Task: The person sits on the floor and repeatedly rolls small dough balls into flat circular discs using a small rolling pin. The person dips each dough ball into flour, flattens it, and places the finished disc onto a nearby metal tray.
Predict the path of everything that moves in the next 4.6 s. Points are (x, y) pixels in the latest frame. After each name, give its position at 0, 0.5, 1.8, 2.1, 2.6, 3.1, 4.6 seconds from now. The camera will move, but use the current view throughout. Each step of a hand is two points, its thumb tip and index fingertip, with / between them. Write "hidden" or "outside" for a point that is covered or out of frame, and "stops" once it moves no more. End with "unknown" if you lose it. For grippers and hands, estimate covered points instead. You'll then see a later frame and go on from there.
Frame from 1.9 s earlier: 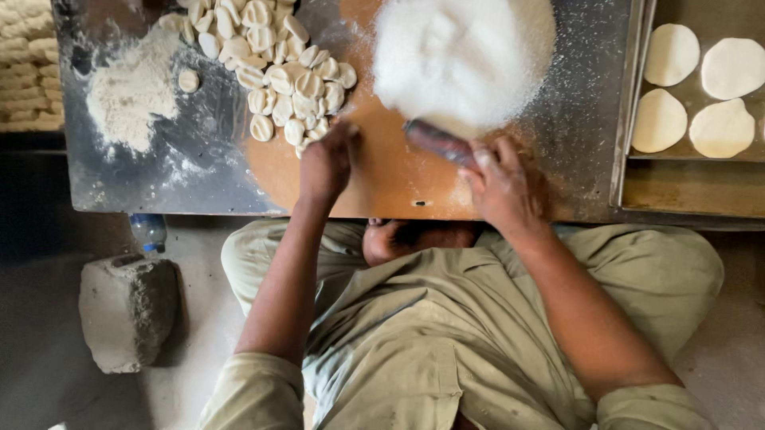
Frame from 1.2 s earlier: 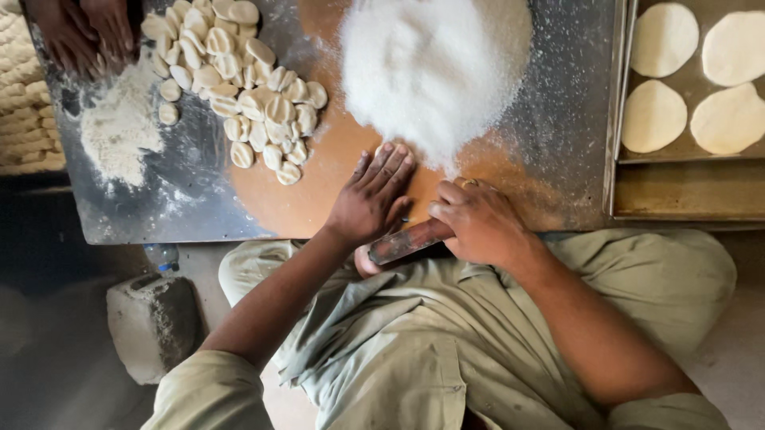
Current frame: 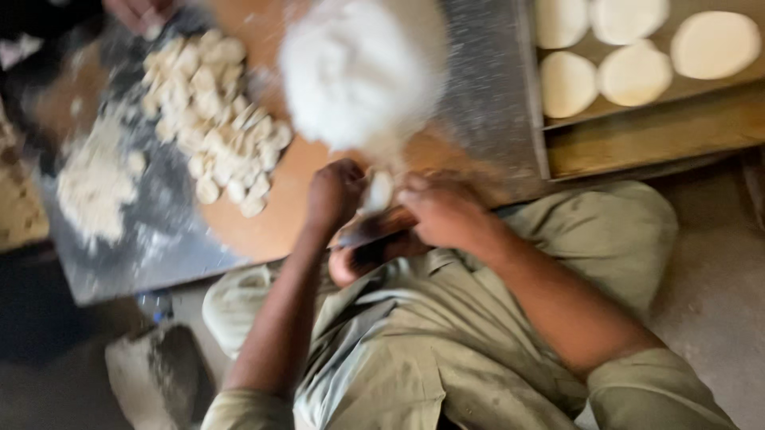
small wooden rolling pin: (385, 223) hidden (374, 240) (377, 236) (378, 206) (385, 220) hidden
round dough piece: hidden hidden (330, 175) (353, 157) (365, 199) (365, 191) hidden
right hand: (415, 221)/(404, 197) (420, 216)/(414, 195) (406, 236)/(386, 214) (411, 235)/(393, 215) (389, 217)/(393, 190) (403, 233)/(391, 205) (399, 219)/(391, 193)

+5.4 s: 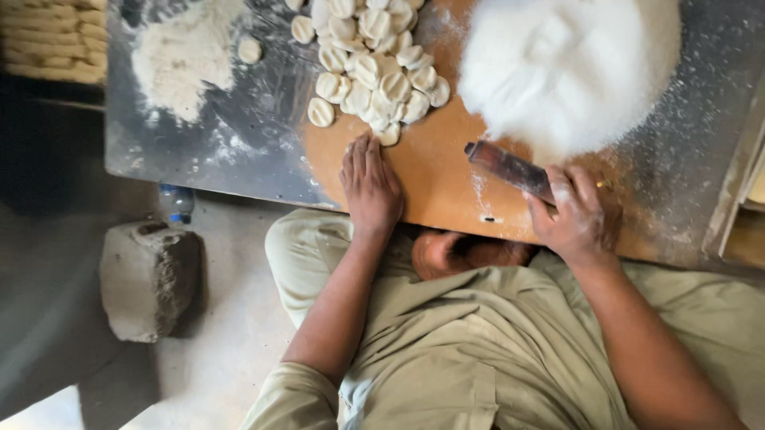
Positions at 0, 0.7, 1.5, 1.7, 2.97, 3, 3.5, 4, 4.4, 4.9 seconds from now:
small wooden rolling pin: (521, 173) (517, 177) (493, 237) (506, 227) (525, 176) (525, 174) (501, 232) (525, 226) (546, 221) (502, 222)
round dough piece: hidden (363, 156) (489, 146) (496, 182) (496, 182) (496, 182) (513, 185) hidden hidden hidden
left hand: (382, 166)/(372, 144) (375, 162)/(373, 148) (487, 177)/(493, 140) (491, 210)/(486, 159) (504, 98)/(503, 89) (505, 98)/(505, 88) (523, 163)/(523, 159) outside (577, 193)/(575, 164) (481, 220)/(472, 197)
right hand: (527, 198)/(545, 173) (524, 207)/(543, 174) (520, 245)/(524, 218) (511, 243)/(524, 216) (523, 195)/(548, 177) (524, 197)/(550, 176) (520, 247)/(523, 222) (523, 235)/(512, 216) (565, 222)/(574, 219) outside

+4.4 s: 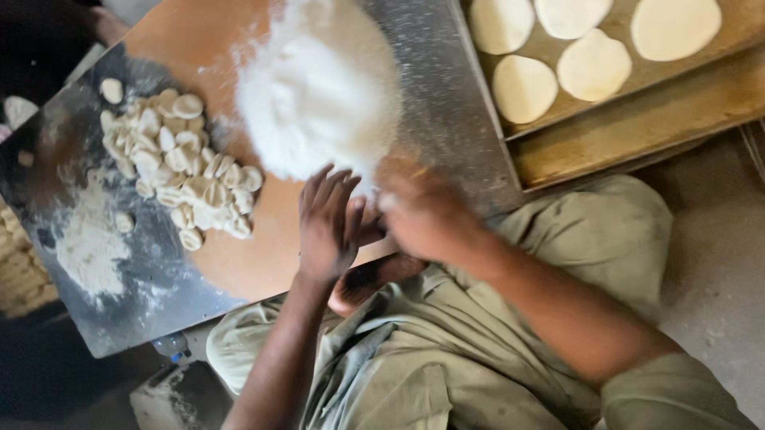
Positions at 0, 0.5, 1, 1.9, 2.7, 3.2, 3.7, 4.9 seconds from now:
small wooden rolling pin: (372, 227) (346, 244) (346, 263) (346, 233) (343, 272) (348, 286) (340, 219) (350, 242)
round dough piece: hidden hidden hidden (188, 264) (273, 230) (330, 208) (518, 159) (518, 159)
left hand: (371, 197)/(366, 171) (332, 251)/(317, 235) (321, 252)/(315, 245) (212, 256)/(183, 250) (295, 234)/(292, 217) (340, 240)/(328, 204) (294, 160)/(260, 140) (314, 214)/(313, 205)
right hand: (396, 216)/(399, 210) (551, 126)/(561, 150) (551, 134)/(565, 151) (367, 248)/(354, 216) (362, 276)/(341, 252) (372, 281)/(359, 260) (346, 231)/(353, 204) (363, 253)/(358, 223)

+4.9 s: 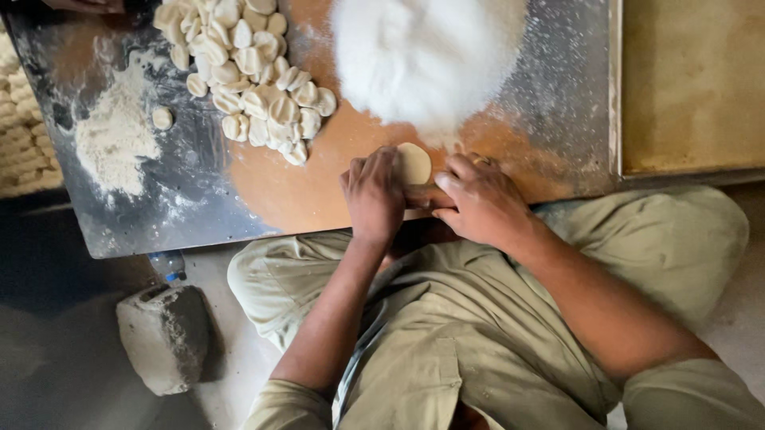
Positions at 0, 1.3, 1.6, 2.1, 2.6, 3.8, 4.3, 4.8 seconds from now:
small wooden rolling pin: (423, 197) (423, 151) (410, 219) (410, 229) (415, 182) (415, 169) (420, 208) (389, 214)
round dough piece: hidden (303, 143) (333, 143) (386, 144) (399, 181) (399, 181) (408, 174) (684, 139)
left hand: (391, 160)/(391, 150) (312, 158)/(302, 136) (360, 161)/(369, 142) (398, 174)/(395, 137) (375, 124)/(334, 91) (373, 99)/(366, 96) (398, 161)/(398, 153) (638, 159)/(680, 139)
right hand: (436, 211)/(438, 179) (443, 183)/(449, 144) (437, 230)/(426, 198) (446, 226)/(429, 203) (425, 198)/(434, 169) (422, 184)/(434, 159) (433, 212)/(432, 193) (420, 230)/(428, 185)

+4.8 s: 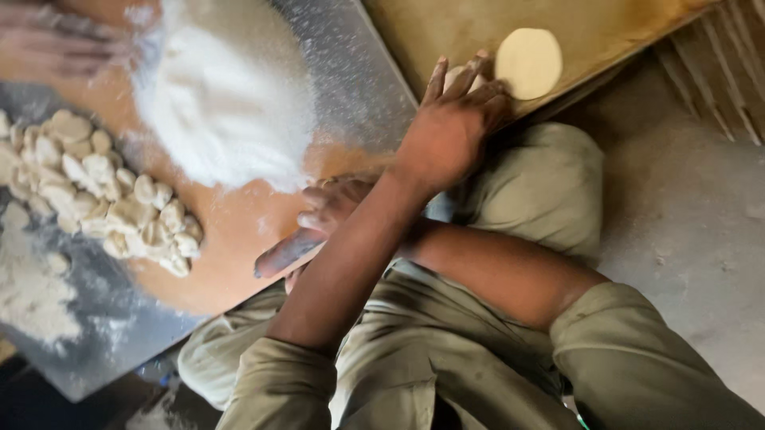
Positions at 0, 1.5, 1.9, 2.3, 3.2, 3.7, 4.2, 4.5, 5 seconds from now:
small wooden rolling pin: (299, 248) (321, 266) (315, 217) (299, 203) (304, 250) (308, 236) (304, 197) (296, 233) (313, 278)
round dough piece: hidden (252, 210) (251, 222) (251, 222) (605, 17) hidden hidden hidden hidden
round dough piece: hidden hidden hidden hidden hidden hidden hidden (194, 276) (223, 226)
left hand: (479, 119)/(506, 87) (302, 214)/(293, 180) (280, 181)/(232, 159) (239, 155)/(213, 130) (568, 73)/(572, 33) (234, 227)/(200, 210) (231, 274)/(213, 260) (233, 254)/(223, 241) (292, 237)/(260, 204)
right hand: (334, 251)/(328, 206) (344, 251)/(329, 236) (320, 229)/(318, 199) (310, 218)/(308, 186) (358, 227)/(340, 213) (341, 236)/(324, 214) (331, 217)/(319, 180) (328, 243)/(308, 212) (332, 250)/(313, 246)

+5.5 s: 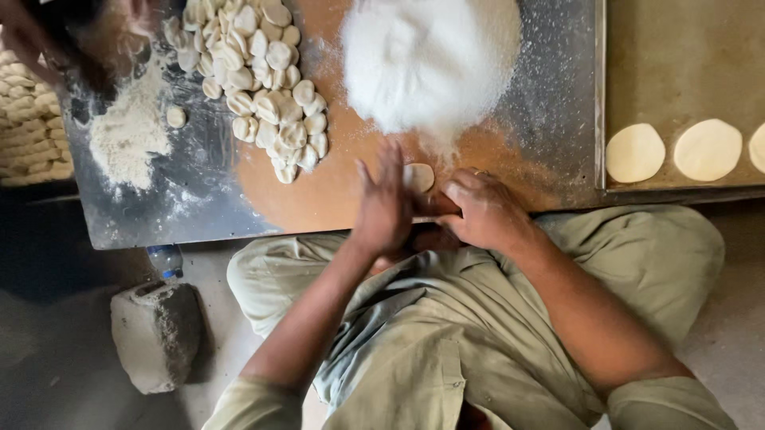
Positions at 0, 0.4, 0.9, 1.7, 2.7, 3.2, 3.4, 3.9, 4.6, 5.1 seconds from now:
small wooden rolling pin: (432, 204) (425, 173) (413, 200) (416, 205) (450, 140) (416, 204) (416, 213) (416, 229) (424, 168) (413, 206)
round dough piece: (417, 178) (417, 178) (417, 178) (428, 165) (639, 103) stops
round dough piece: hidden hidden hidden hidden hidden (290, 123) (326, 124) (430, 126) (428, 159) (428, 159)
left hand: (416, 188)/(405, 152) (397, 139)/(378, 109) (387, 158)/(380, 157) (426, 144)/(424, 139) (326, 181)/(309, 162) (307, 130)/(303, 118) (386, 147)/(392, 137) (413, 169)/(416, 139) (399, 115)/(391, 95) (391, 166)/(388, 162)
right hand: (442, 213)/(447, 188) (439, 191)/(449, 160) (438, 211)/(441, 187) (436, 215)/(435, 186) (464, 176)/(476, 143) (439, 219)/(437, 188) (441, 225)/(435, 196) (450, 229)/(435, 208) (438, 183)/(449, 159) (437, 218)/(437, 191)

